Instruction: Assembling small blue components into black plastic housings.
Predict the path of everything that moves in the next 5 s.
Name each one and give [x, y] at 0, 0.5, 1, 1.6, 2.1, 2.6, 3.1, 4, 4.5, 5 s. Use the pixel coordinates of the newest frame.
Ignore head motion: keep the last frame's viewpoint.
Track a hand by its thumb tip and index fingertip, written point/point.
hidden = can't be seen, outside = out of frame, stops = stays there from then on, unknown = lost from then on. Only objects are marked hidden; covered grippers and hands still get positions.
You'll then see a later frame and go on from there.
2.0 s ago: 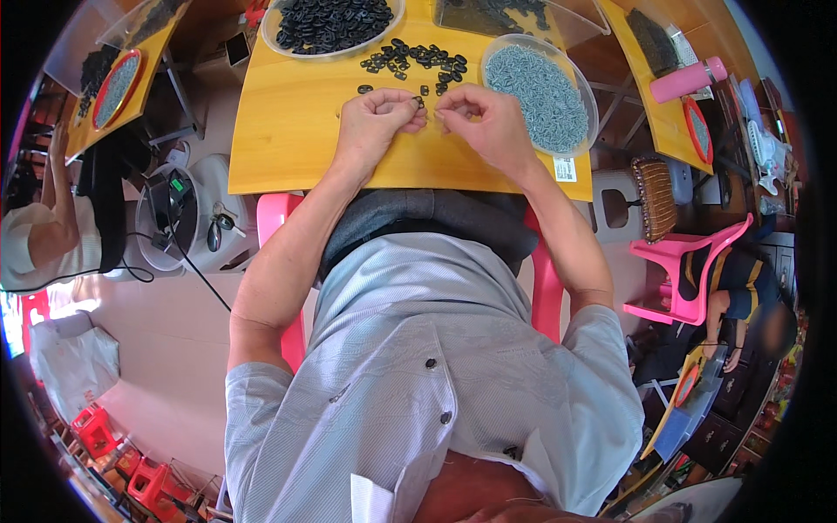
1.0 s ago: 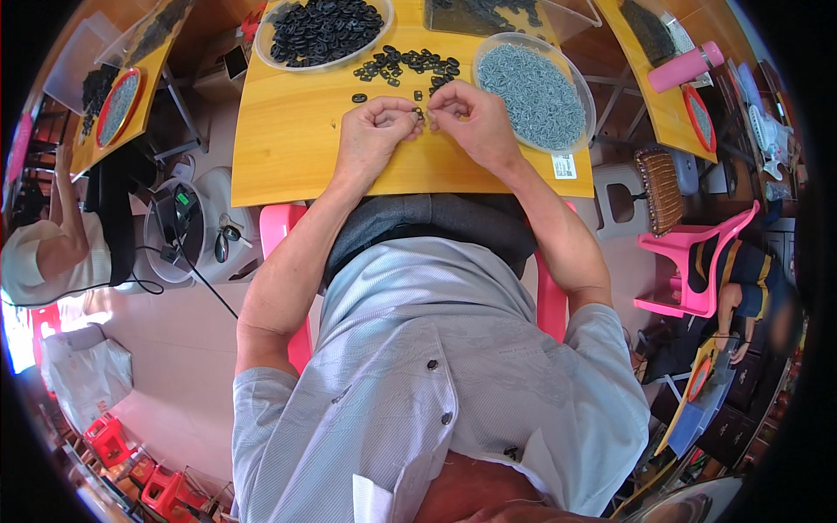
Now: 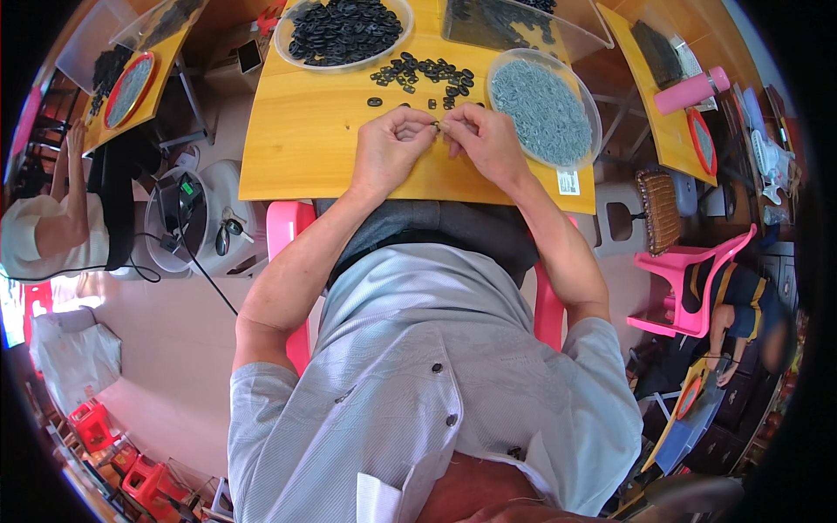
small black plastic insert: [435, 124] [386, 85] [360, 73] [414, 104] [413, 107] [421, 104] [418, 105] [422, 107] [421, 108] [429, 119]
black oval plastic housing: [374, 102] [374, 102] [400, 101] [432, 101] [430, 102] [432, 109] [433, 103] [428, 109] [426, 107] [433, 117]
left hand: [431, 131]/[431, 125] [383, 90]/[382, 83] [356, 78]/[353, 72] [411, 109]/[410, 104] [410, 112]/[408, 104] [415, 109]/[414, 101] [414, 110]/[412, 103] [417, 112]/[415, 107] [418, 112]/[416, 107] [435, 128]/[431, 107]
right hand: [446, 124]/[445, 129] [443, 91]/[443, 90] [388, 93]/[388, 92] [441, 100]/[433, 94] [441, 102]/[432, 99] [438, 107]/[430, 100] [444, 101]/[435, 92] [436, 108]/[429, 100] [437, 107]/[431, 101] [440, 110]/[440, 108]

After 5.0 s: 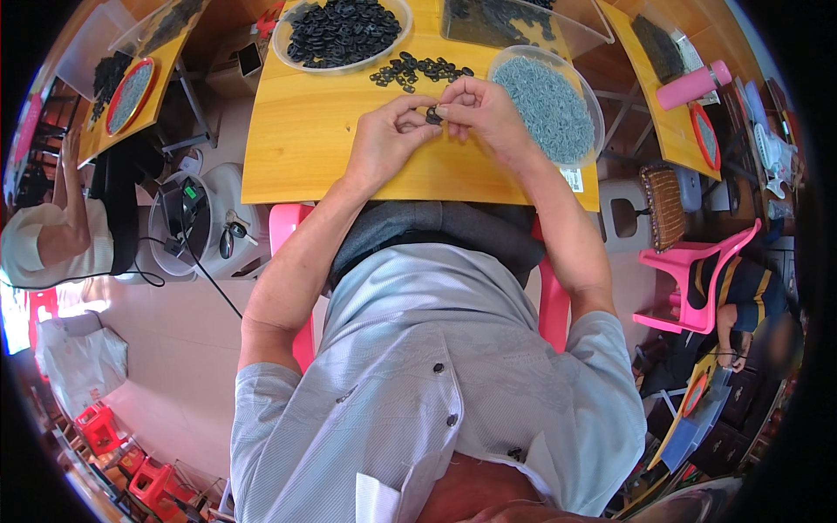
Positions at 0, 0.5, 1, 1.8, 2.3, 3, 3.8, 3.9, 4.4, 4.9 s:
small black plastic insert: [429, 119] [428, 123] hidden hidden hidden hidden [403, 92] stops
black oval plastic housing: [433, 116] [432, 123] [438, 119] [409, 107] stops
left hand: [435, 127]/[431, 107] [438, 135]/[429, 117] [434, 131]/[426, 110] [376, 86]/[376, 77] [385, 91]/[386, 83] [388, 94]/[390, 84] [401, 94]/[401, 91] stops
right hand: [440, 109]/[441, 107] [438, 117]/[439, 115] [441, 112]/[441, 108] [423, 89]/[424, 87] [419, 89]/[425, 85] [415, 90]/[416, 85] [447, 130]/[450, 127] [448, 127]/[449, 126] [442, 120]/[443, 122] [445, 97]/[440, 92]

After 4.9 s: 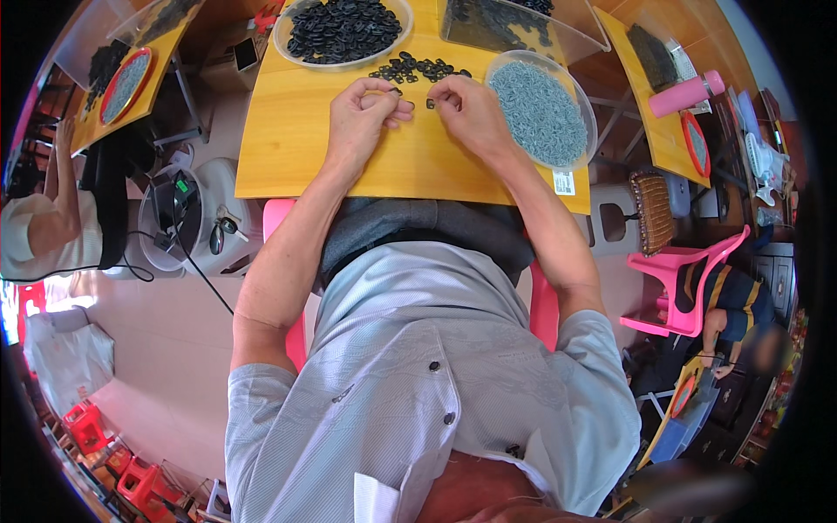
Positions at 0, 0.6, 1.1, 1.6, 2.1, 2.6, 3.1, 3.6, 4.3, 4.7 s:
small black plastic insert: [395, 92] [402, 93] [399, 89] [377, 78] [381, 84] [392, 91] [394, 93] [403, 98] [378, 82] [381, 83]
left hand: [394, 94]/[394, 89] [402, 96]/[402, 89] [398, 91]/[398, 85] [375, 83]/[376, 78] [380, 88]/[380, 81] [391, 95]/[392, 87] [394, 96]/[395, 89] [402, 102]/[402, 95] [376, 85]/[377, 79] [379, 88]/[380, 81]
right hand: [442, 98]/[438, 92] [437, 106]/[435, 98] [438, 98]/[432, 86] [534, 89]/[535, 80] [537, 95]/[534, 91] [538, 91]/[536, 83] [533, 86]/[530, 83] [525, 84]/[524, 89] [485, 80]/[485, 77] [538, 86]/[540, 78]

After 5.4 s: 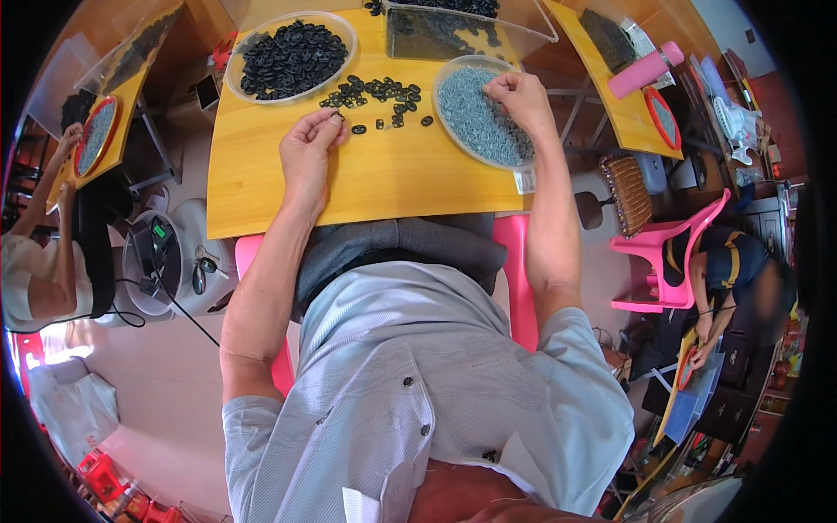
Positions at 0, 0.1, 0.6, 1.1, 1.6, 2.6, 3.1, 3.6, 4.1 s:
small black plastic insert: [339, 115] [340, 116] [372, 129] [372, 130] [372, 131] [337, 112] [360, 125] stops
black oval plastic housing: [358, 129] [358, 129] hidden hidden hidden [358, 129] [381, 126] [377, 120] [370, 125]
tiny blue spring: [484, 88] [482, 87] [391, 116] [376, 127] [375, 130] [364, 127] stops
left hand: [336, 118]/[336, 112] [339, 119]/[339, 113] [370, 135]/[368, 126] unknown
right hand: [487, 88]/[491, 91] [484, 86]/[485, 91] [398, 113]/[396, 115] [384, 123]/[381, 125] [382, 126]/[381, 130] [366, 127]/[367, 123] [385, 124]/[383, 124] [388, 119]/[386, 115] [380, 127]/[379, 120]

